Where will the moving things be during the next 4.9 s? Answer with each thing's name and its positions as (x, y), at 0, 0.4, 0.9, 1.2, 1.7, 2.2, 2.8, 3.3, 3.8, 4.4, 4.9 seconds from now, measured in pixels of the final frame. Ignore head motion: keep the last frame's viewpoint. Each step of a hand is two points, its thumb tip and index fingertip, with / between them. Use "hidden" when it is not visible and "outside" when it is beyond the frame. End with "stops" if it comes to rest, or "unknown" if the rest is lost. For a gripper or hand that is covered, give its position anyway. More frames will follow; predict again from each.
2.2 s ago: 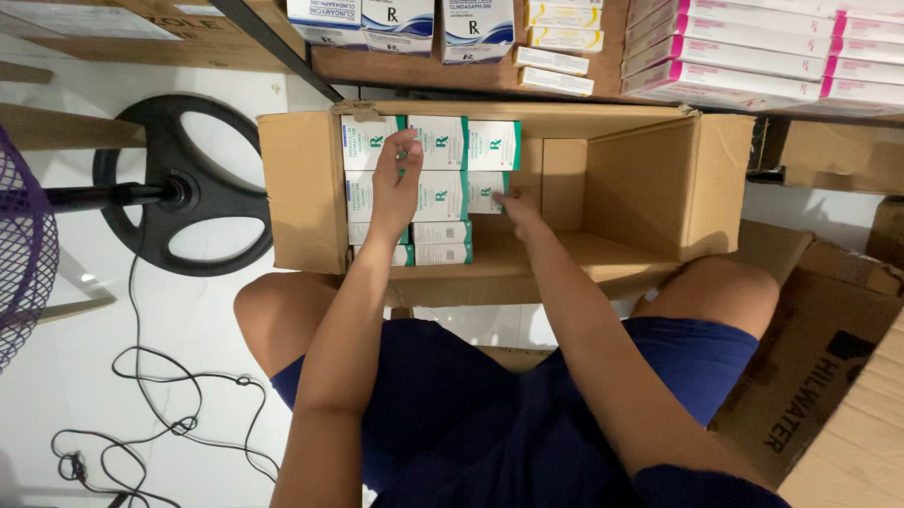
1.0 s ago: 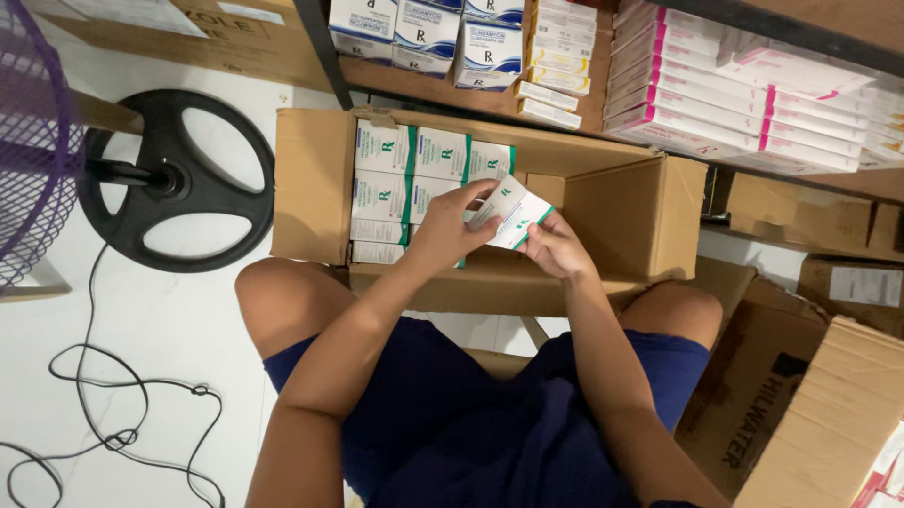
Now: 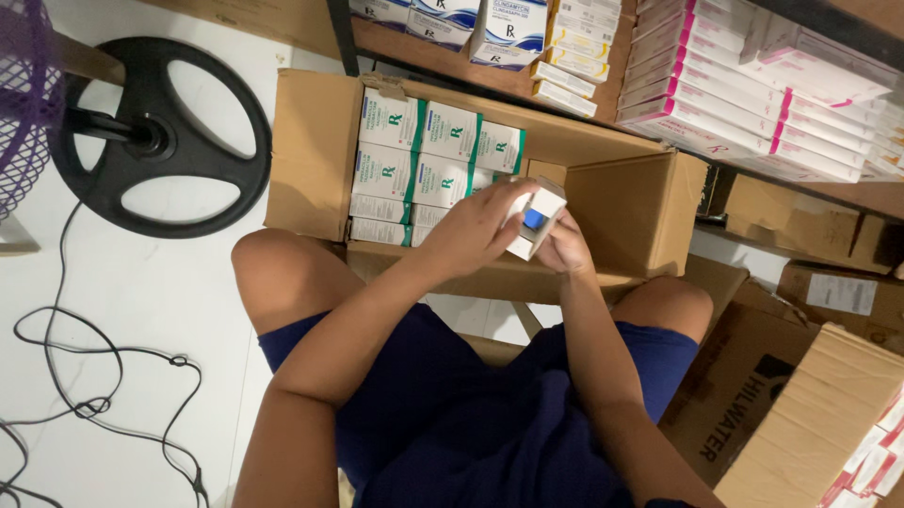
white and green Rx medicine box: (534, 220) (544, 223) (532, 199) (528, 199) (540, 210) (520, 198) (517, 180) (509, 178) (516, 177) (481, 205) (473, 186)
left hand: (520, 221)/(536, 181) (521, 219)/(542, 191) (502, 198)/(522, 186) (500, 208)/(531, 191) (513, 222)/(558, 180) (504, 205)/(530, 166) (487, 164)/(489, 126) (472, 154)/(473, 120) (501, 181)/(481, 133) (437, 136)/(437, 119) (444, 133)/(438, 103)
right hand: (546, 215)/(531, 194) (545, 220)/(531, 203) (545, 210)/(528, 197) (559, 203)/(534, 185) (548, 206)/(533, 185) (547, 202)/(531, 177) (533, 185)/(530, 160) (524, 185)/(528, 159) (530, 182)/(529, 160) (496, 208)/(503, 202) (513, 173)/(527, 157)

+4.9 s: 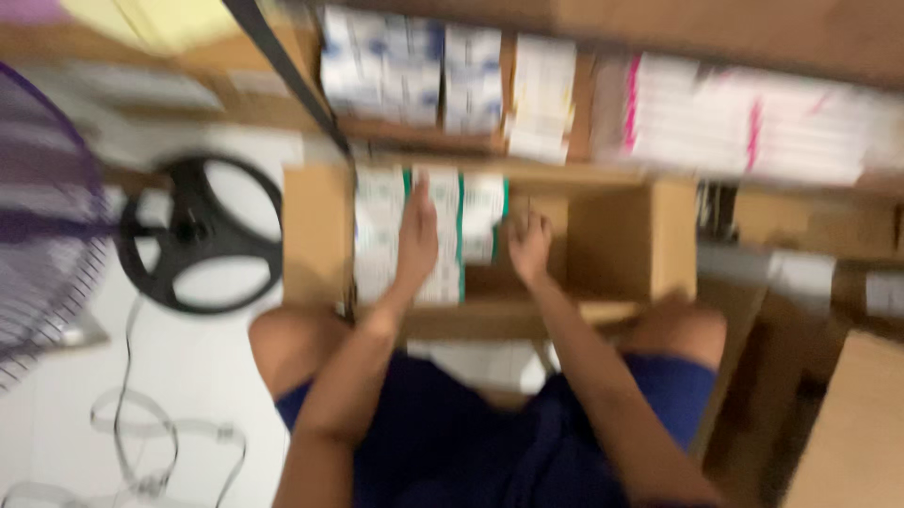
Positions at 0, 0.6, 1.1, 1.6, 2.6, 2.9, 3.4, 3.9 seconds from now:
white and green Rx medicine box: hidden hidden hidden hidden (621, 207) (528, 247) (477, 244) hidden
white and green Rx medicine box: hidden hidden hidden hidden (382, 209) (394, 215) (380, 204) (456, 226)

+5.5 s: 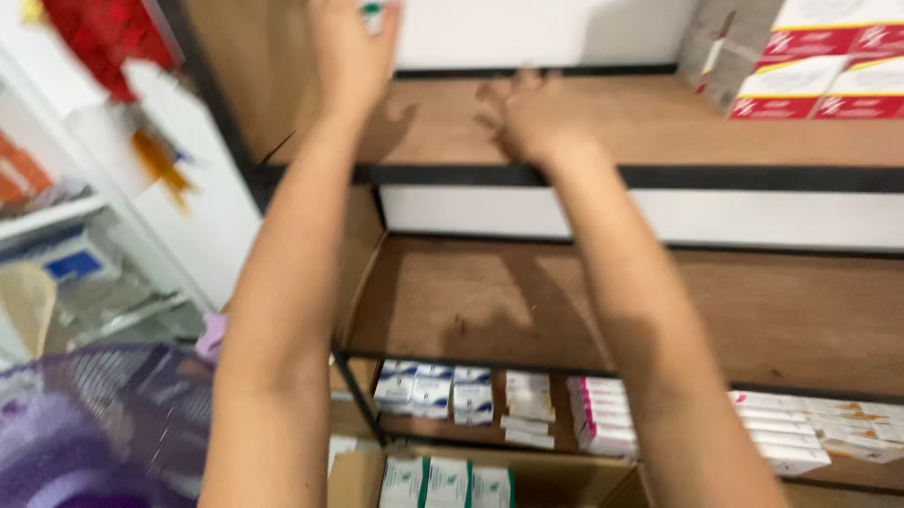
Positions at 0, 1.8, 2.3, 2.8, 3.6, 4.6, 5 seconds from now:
white and green Rx medicine box: hidden (543, 2) (495, 57) (503, 250) (512, 480) (495, 473) (495, 473)
white and green Rx medicine box: hidden (371, 61) (354, 125) (286, 380) (320, 496) outside outside
right hand: (483, 128)/(490, 75) (531, 0)/outside (506, 56)/(519, 32) (528, 239)/(581, 181) (524, 482)/(536, 461) outside outside/(534, 496)

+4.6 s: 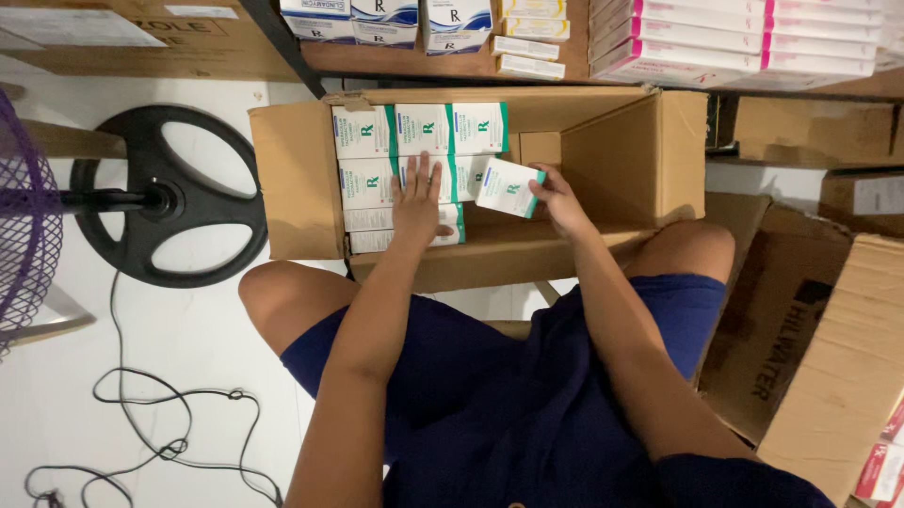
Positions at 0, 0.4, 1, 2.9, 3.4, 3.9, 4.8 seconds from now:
white and green Rx medicine box: (508, 188) (482, 170) stops
red and white medicine box: hidden hidden hidden hidden hidden (710, 88) (489, 163)
left hand: (452, 231)/(438, 158) (451, 233)/(435, 159) (443, 218)/(411, 164) unknown
right hand: (532, 184)/(531, 170) (491, 172)/(504, 159) (511, 159)/(529, 143) unknown

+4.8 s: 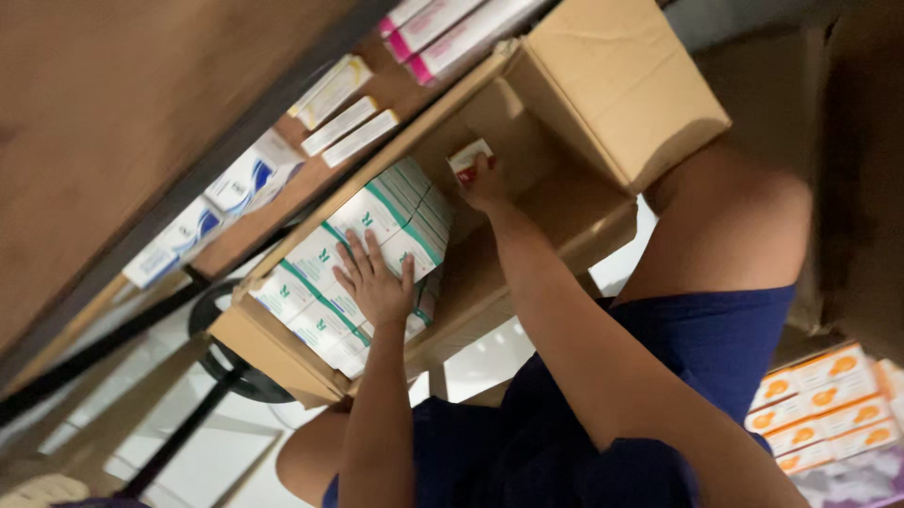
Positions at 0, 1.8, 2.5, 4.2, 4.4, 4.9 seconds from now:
red and white medicine box: (472, 162) (407, 276) stops
red and white medicine box: hidden hidden hidden (546, 50) (459, 158) (466, 153)
red and white medicine boxes with yellow stripe: hidden hidden hidden (118, 187) (323, 260) (381, 260)

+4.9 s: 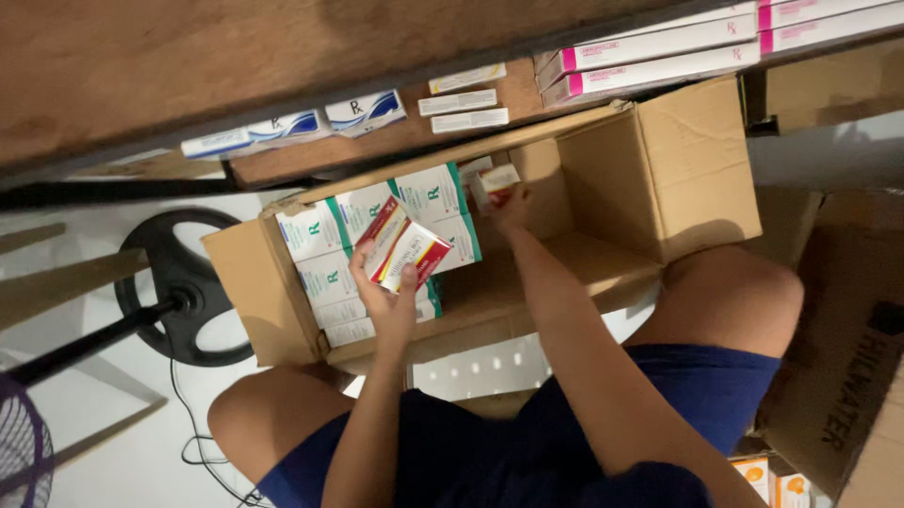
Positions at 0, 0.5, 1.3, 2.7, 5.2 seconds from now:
red and white medicine box: (496, 186) (482, 174) (481, 178) hidden hidden
red and white medicine boxes with yellow stripe: (403, 247) (425, 242) (519, 176) (485, 317) (485, 317)
left hand: (410, 266)/(372, 244) (441, 261)/(398, 234) (460, 287)/(439, 235) unknown
right hand: (480, 199)/(508, 181) (494, 191)/(499, 170) (534, 187)/(545, 164) unknown

